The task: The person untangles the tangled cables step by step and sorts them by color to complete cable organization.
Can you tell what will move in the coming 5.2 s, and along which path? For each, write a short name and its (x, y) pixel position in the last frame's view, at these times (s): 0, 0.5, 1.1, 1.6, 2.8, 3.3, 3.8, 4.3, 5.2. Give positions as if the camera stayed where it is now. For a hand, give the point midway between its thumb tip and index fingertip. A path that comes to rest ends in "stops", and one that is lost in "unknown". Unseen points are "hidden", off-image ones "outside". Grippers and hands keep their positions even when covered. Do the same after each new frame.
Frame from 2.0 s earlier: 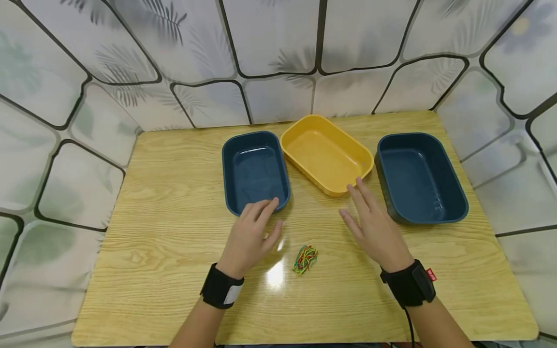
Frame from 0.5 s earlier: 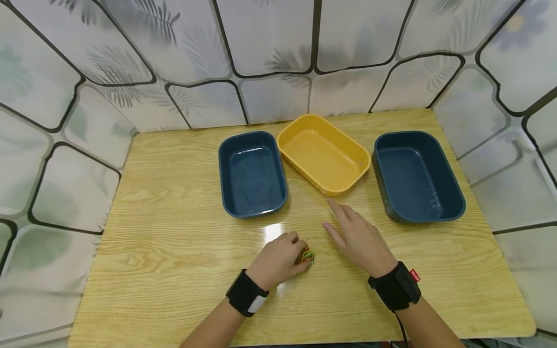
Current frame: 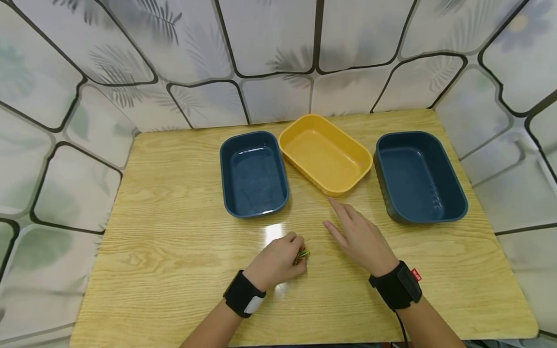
tangled bundle of colored cables: (302, 255) (290, 230) (282, 212) (294, 216) (289, 229) (262, 228) (272, 229) (277, 234) (277, 233)
green cable: hidden hidden hidden hidden (316, 208) (368, 187) (380, 172) (385, 172) (334, 167)
left hand: (302, 256) (294, 230) (289, 212) (296, 214) (294, 230) (268, 230) (277, 229) (282, 235) (282, 235)
right hand: (327, 212) (326, 210) (319, 211) (303, 219) (331, 208) (395, 179) (426, 173) (434, 172) (366, 174)

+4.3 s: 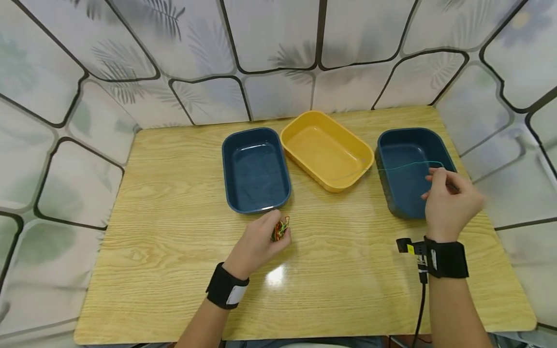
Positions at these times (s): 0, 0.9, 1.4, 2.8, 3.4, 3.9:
tangled bundle of colored cables: (280, 229) (280, 228) (279, 229) (286, 233) (280, 229) (268, 221)
green cable: (387, 168) (336, 164) (325, 162) stops
red cable: hidden hidden hidden hidden (302, 217) (313, 203)
left hand: (285, 230) (285, 230) (283, 230) (293, 233) (287, 224) (271, 215)
right hand: (436, 168) (368, 170) (355, 174) (295, 224) (310, 210) (326, 197)

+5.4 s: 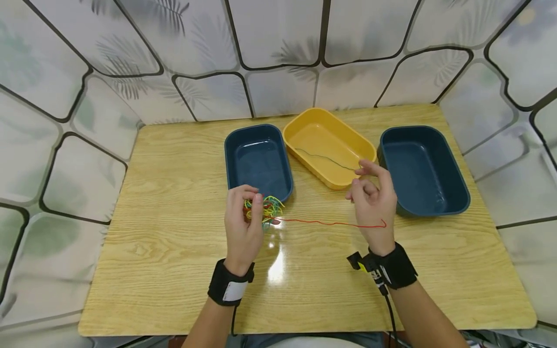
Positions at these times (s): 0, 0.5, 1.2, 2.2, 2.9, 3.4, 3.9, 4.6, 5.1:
tangled bundle of colored cables: (264, 210) (268, 207) (270, 212) hidden (247, 219) (244, 219) (241, 218) (233, 219) (239, 219)
red cable: (331, 223) (319, 248) (300, 222) hidden (324, 213) (300, 218) (302, 177) (270, 173) (268, 180)
left hand: (261, 199) (273, 203) (283, 206) unknown
right hand: (352, 174) (291, 224) (295, 224) unknown

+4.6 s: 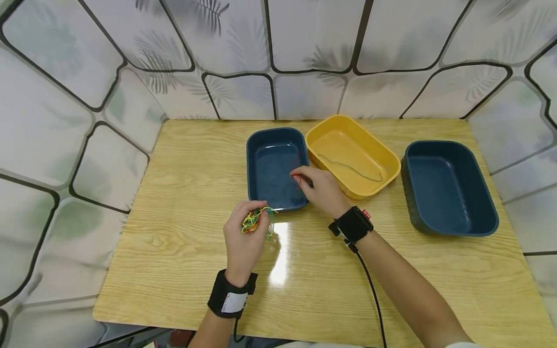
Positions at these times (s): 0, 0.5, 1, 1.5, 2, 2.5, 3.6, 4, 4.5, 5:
tangled bundle of colored cables: (256, 219) (262, 220) (278, 218) (285, 228) (257, 224) (264, 224) (273, 230) stops
yellow cable: hidden hidden (305, 213) (321, 213) (338, 192) (331, 172) (463, 209) (451, 164) (442, 179) (431, 188)
left hand: (268, 209) (274, 209) (290, 206) (301, 217) (275, 217) (282, 217) (293, 223) (291, 222) stops
right hand: (294, 177) (295, 186) (303, 207) (316, 211) (376, 176) (371, 174) (394, 181) (448, 164) (444, 180) (433, 179)

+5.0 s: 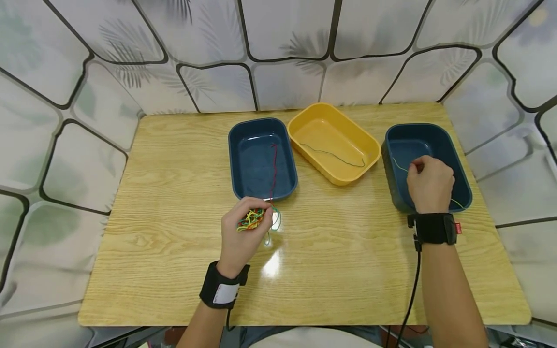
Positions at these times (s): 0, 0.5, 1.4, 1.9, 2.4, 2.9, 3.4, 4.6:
tangled bundle of colored cables: (252, 218) (258, 218) (257, 224) (252, 223) (242, 223) (254, 227) (257, 227) (271, 225)
yellow cable: (408, 171) (424, 195) stops
green cable: hidden hidden (290, 215) (305, 202) (348, 148) (360, 144) (335, 154) (331, 169)
left hand: (272, 210) (276, 209) (277, 216) (273, 216) (265, 217) (275, 219) (277, 220) (285, 218)
right hand: (411, 163) (323, 189) (298, 215) (330, 195) (373, 164) (357, 152) (350, 156) (283, 222)

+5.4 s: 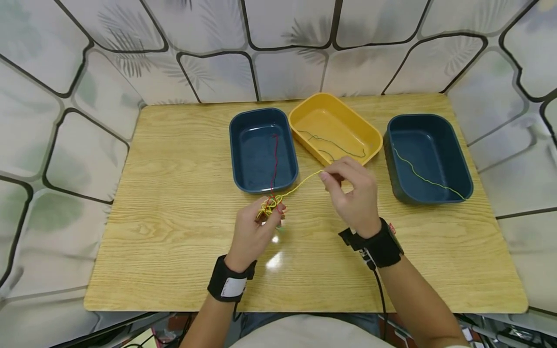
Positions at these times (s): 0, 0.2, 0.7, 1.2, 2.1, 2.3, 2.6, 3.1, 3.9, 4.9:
tangled bundle of colored cables: (270, 207) (265, 207) (274, 207) (277, 212) (261, 213) (265, 213) (273, 215) (243, 211) (249, 208) (252, 207)
yellow cable: (304, 181) (301, 179) (298, 171) (288, 202) (304, 185) (312, 184) (322, 183) (433, 145) (436, 155) (406, 170)
left hand: (283, 209) (278, 209) (287, 204) (289, 208) (273, 211) (275, 213) (282, 215) (254, 210) (261, 208) (265, 206)
right hand: (320, 175) (324, 172) (305, 171) (292, 201) (336, 171) (351, 163) (363, 159) (438, 149) (454, 171) (453, 165)

